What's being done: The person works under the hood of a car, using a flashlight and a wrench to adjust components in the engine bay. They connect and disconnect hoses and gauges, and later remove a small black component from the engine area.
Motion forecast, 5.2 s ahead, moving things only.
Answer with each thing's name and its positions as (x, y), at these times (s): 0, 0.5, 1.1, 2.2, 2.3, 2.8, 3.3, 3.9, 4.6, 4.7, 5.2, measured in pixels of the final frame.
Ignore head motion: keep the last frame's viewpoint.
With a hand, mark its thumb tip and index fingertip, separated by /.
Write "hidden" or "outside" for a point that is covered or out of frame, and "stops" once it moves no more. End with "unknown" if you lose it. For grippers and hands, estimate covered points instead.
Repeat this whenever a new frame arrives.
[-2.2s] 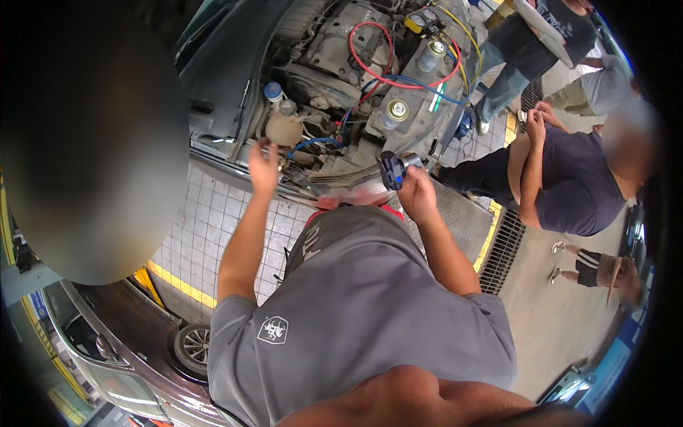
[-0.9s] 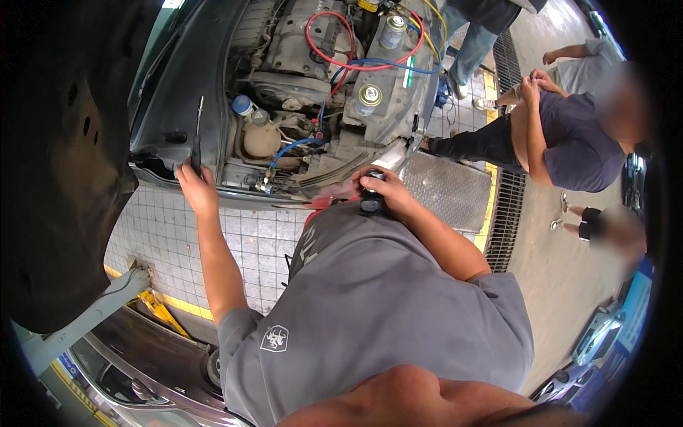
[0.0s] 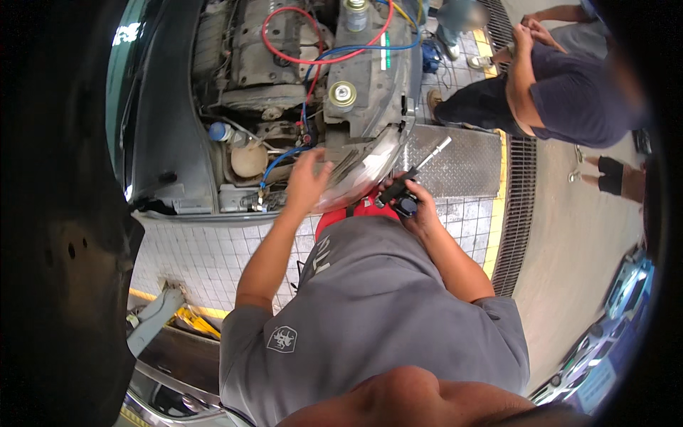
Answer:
black flashlight: (406, 204) (441, 249) (432, 257) (436, 219) (434, 216) (423, 198) (423, 205) (463, 220) (556, 185) (558, 183) (552, 167)
black-handled socket wrench: (412, 173) (461, 234) (457, 247) (451, 200) (448, 196) (436, 175) (426, 174) (468, 182) (558, 156) (561, 153) (554, 134)
manifold gauge set with hoses and attached can: (320, 37) outside outside outside outside outside outside outside (533, 2) (533, 4) outside
left hand: (329, 165)/(323, 153) (309, 129)/(300, 131) (295, 127)/(286, 125) (300, 121)/(291, 117) (291, 115)/(282, 111) (275, 93)/(272, 94) (311, 109)/(314, 101) (482, 148)/(474, 132) (535, 152)/(533, 142) (540, 142)/(537, 137) (540, 126)/(536, 130)
right hand: (408, 182)/(398, 177) (454, 237)/(449, 231) (447, 243)/(440, 239) (445, 201)/(438, 198) (444, 199)/(437, 196) (431, 179)/(421, 175) (428, 184)/(414, 180) (473, 210)/(449, 190) (560, 172)/(548, 160) (562, 170)/(550, 157) (555, 154)/(542, 139)

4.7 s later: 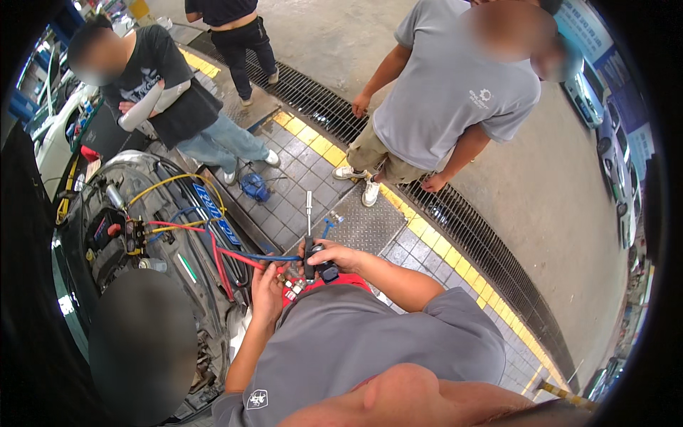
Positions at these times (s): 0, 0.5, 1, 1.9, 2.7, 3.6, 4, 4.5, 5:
black flashlight: (326, 267) (311, 259) (280, 229) (300, 175) (280, 173) (256, 175) (247, 175) (240, 175) (247, 166)
black-handled socket wrench: (309, 236) (293, 226) (265, 202) (293, 158) (276, 158) (251, 158) (243, 159) (238, 157) (242, 150)
manifold gauge set with hoses and attached can: (136, 237) (125, 231) (120, 220) (131, 227) (131, 235) (121, 220) (129, 233) (122, 229) (104, 231)
left hand: (270, 267)/(272, 259) (279, 235)/(290, 231) (259, 210)/(270, 209) (175, 231)/(179, 239) (148, 217)/(148, 217) (131, 189)/(123, 198) (137, 197)/(141, 207) (129, 207)/(129, 210) (112, 195)/(107, 199)
right hand: (310, 261)/(300, 255) (294, 255)/(288, 244) (264, 223)/(263, 218) (291, 162)/(287, 166) (273, 159)/(273, 164) (250, 163)/(252, 168) (241, 165)/(244, 170) (234, 165)/(237, 169) (241, 156)/(242, 161)

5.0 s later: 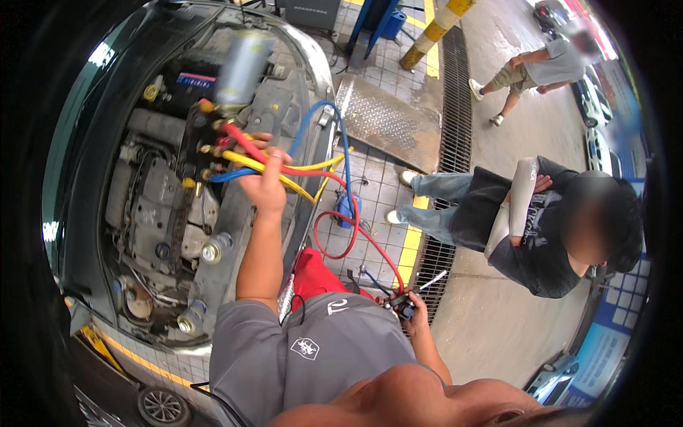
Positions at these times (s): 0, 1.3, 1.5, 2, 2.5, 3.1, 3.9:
black flashlight: (404, 307) (406, 366) (396, 374) (363, 381) (360, 363) (383, 330) (374, 313)
black-handled socket wrench: (418, 289) (412, 345) (392, 358) (350, 382) (345, 362) (377, 334) (368, 317)
manifold gauge set with hoses and attached can: (202, 144) (361, 338) (350, 353) (327, 369) (316, 357) (356, 313) (341, 298)
left hand: (276, 152)/(261, 142) (383, 348)/(381, 337) (378, 354)/(382, 348) (349, 367)/(354, 361) (345, 361)/(341, 349) (376, 335)/(378, 328) (369, 319)/(371, 308)
right hand: (412, 293)/(406, 291) (400, 364)/(399, 354) (386, 374)/(382, 354) (351, 387)/(354, 371) (336, 368)/(331, 358) (368, 218)/(369, 210) (352, 204)/(353, 209)

